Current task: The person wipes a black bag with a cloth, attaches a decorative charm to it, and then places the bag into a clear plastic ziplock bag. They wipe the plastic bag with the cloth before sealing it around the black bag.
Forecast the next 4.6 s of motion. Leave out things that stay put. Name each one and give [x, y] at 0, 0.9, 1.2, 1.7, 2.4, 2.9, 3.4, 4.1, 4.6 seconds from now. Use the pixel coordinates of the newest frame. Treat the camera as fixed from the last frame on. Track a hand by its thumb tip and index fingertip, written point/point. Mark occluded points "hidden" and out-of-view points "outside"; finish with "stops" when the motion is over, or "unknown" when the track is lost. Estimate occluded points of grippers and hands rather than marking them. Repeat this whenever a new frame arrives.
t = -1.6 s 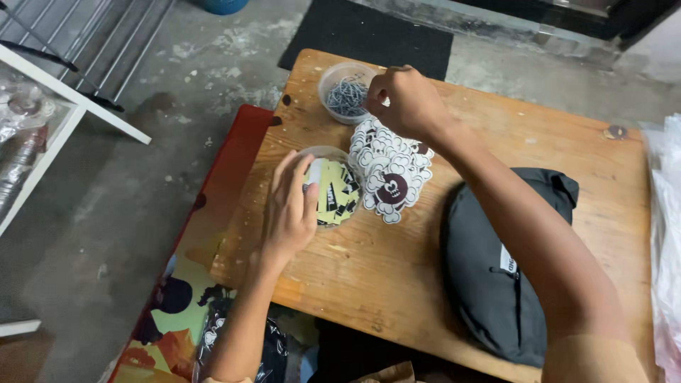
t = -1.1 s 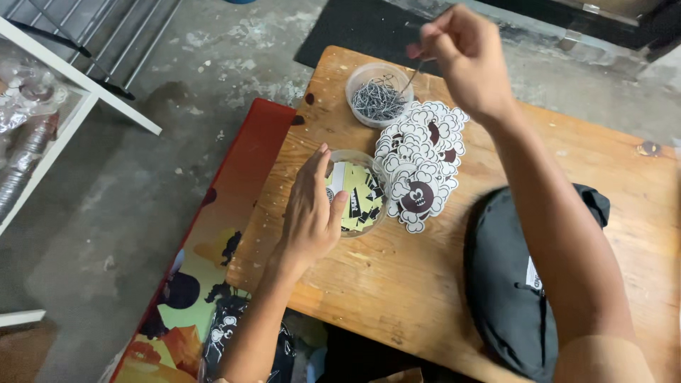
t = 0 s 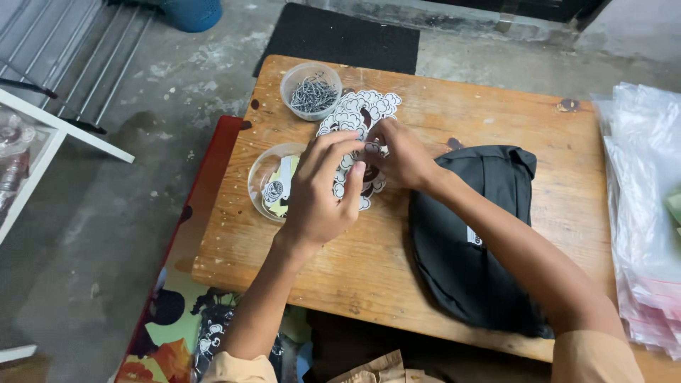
skull and crossbones charm tag: [351, 176] [504, 232] [502, 257] [505, 266] [506, 265] [503, 271] [499, 275] [513, 281] [509, 288]
small metal ball chain: hidden hidden [548, 259] [547, 262] [547, 267] [557, 282] hidden hidden [561, 281]
left hand: [359, 161]/[363, 143] [532, 230]/[527, 228] [529, 257]/[527, 254] [531, 265]/[527, 260] [534, 263]/[529, 262] [529, 273]/[533, 264] [523, 286]/[550, 259] [548, 301]/[561, 277] [548, 282]/[543, 280]
right hand: [370, 160]/[369, 140] [564, 245]/[556, 236] [555, 265]/[551, 259] [555, 271]/[552, 262] [558, 267]/[554, 263] [575, 281]/[574, 279] [557, 296]/[566, 294] [560, 295]/[568, 288] [573, 291]/[571, 285]

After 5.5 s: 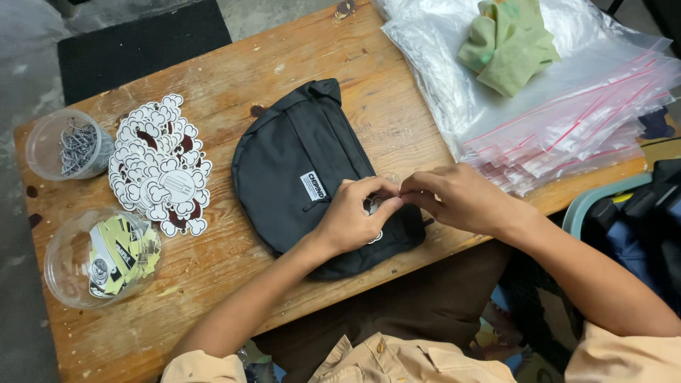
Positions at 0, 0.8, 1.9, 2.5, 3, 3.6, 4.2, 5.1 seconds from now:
skull and crossbones charm tag: [371, 211] [367, 210] [360, 206] [349, 202] [346, 201] [364, 209] stops
small metal ball chain: hidden [407, 206] hidden hidden hidden hidden hidden [392, 211]
right hand: [410, 199]/[407, 195] [423, 235]/[418, 224] [414, 204]/[415, 201] [414, 206]/[411, 202] [415, 205]/[412, 201] [412, 203]/[412, 199] [409, 210]/[415, 202] [406, 216]/[412, 215]

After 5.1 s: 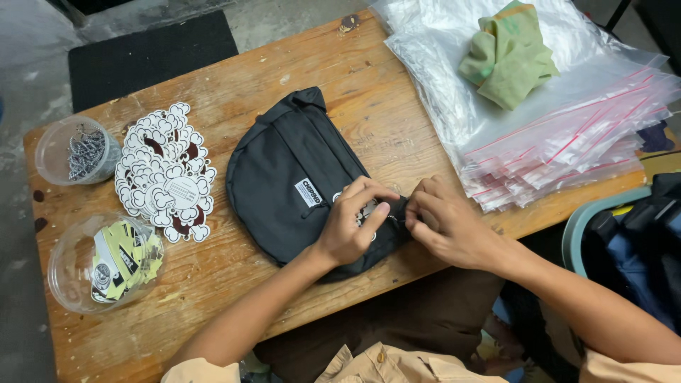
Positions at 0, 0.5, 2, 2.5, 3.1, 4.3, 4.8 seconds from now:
small metal ball chain: [393, 219] [384, 220] [390, 205] [395, 208] [392, 207] hidden hidden
left hand: [388, 206]/[395, 199] [370, 202]/[384, 197] [390, 208]/[385, 209] [392, 208]/[389, 210] [392, 208]/[389, 212] [392, 214]/[388, 215] [388, 209]/[393, 210]
right hand: [407, 224]/[412, 223] [409, 208]/[408, 210] [391, 207]/[389, 199] [397, 203]/[395, 195] [397, 206]/[394, 202] [399, 214]/[404, 209] [395, 212]/[400, 208]

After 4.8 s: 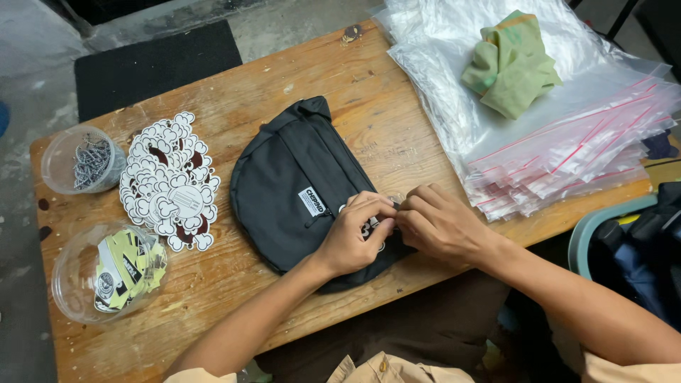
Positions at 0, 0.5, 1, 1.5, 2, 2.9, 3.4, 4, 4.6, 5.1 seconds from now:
left hand: [392, 220]/[396, 220] [388, 217]/[383, 224] [388, 218]/[382, 228] [393, 218]/[390, 221] [394, 221]/[394, 222] [392, 217]/[389, 224] [392, 218]/[388, 222] [389, 222]/[386, 226] stops

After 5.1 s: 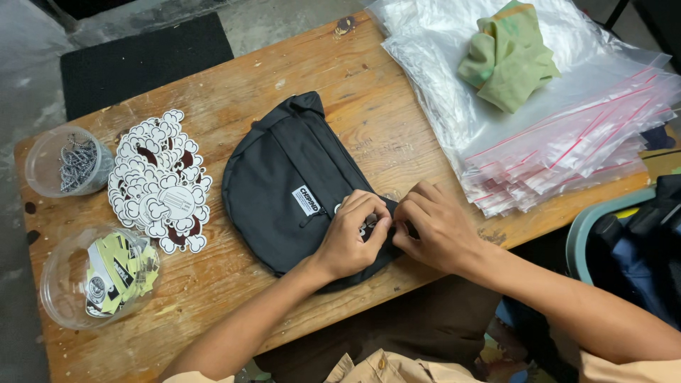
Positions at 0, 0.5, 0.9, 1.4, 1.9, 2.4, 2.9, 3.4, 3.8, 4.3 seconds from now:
black zip bag: [308, 194] [308, 194] [308, 194] [308, 194] [305, 205] [507, 214] outside outside stops
skull and crossbones charm tag: [366, 224] [363, 226] [354, 230] [345, 236] [309, 254] [403, 228] outside outside stops
small metal ball chain: hidden [392, 223] [386, 226] [386, 226] [343, 265] [377, 264] outside outside stops
green cloth: [508, 57] [508, 57] [508, 57] [508, 57] [508, 57] [508, 57] [508, 57] [508, 57] [508, 57] [490, 56]
left hand: [388, 218]/[385, 225] [382, 216]/[378, 224] [373, 227]/[378, 219] [379, 313]/[377, 263] [299, 309]/[297, 292] [350, 234]/[358, 220] outside [675, 218]/outside [468, 166]/[482, 148] [505, 169]/[518, 149]
right hand: [395, 219]/[401, 222] [399, 220]/[405, 222] [400, 205]/[404, 199] [316, 149]/[311, 125] [327, 116]/[333, 100] [664, 172]/[675, 164] outside outside [545, 116]/[582, 113] [493, 85]/[491, 54]

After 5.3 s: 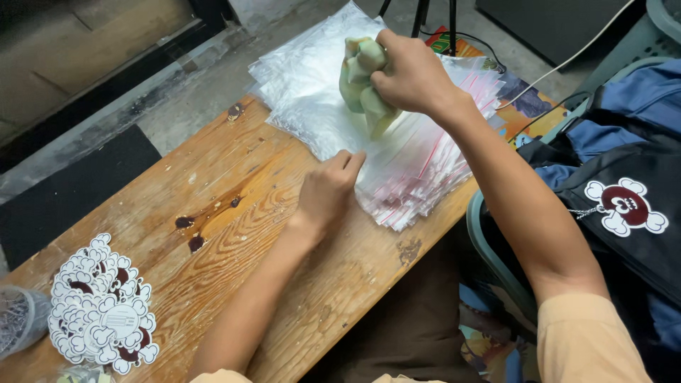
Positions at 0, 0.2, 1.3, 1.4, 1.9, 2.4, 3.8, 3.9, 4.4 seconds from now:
green cloth: [367, 85] [351, 103] [270, 289] [276, 335] [247, 287] [173, 188] [254, 261] [251, 217] [261, 287]
clear plastic ziplock bag: [367, 112] [354, 132] [270, 218] [272, 220] [267, 238] [264, 240] [256, 241] [258, 242] [261, 235]
left hand: [338, 167]/[354, 167] [297, 205]/[308, 204] [204, 301]/[186, 260] [213, 296]/[189, 259] [236, 341]/[177, 284] [249, 345]/[190, 286] [252, 334]/[194, 279] [252, 334]/[199, 280] [249, 331]/[221, 304]
right hand: [384, 75]/[389, 60] [362, 91]/[366, 80] [248, 350]/[243, 330] [270, 382]/[261, 374] [244, 323]/[219, 321] [169, 198]/[158, 191] [240, 284]/[233, 280] [241, 238]/[233, 230] [255, 313]/[222, 285]

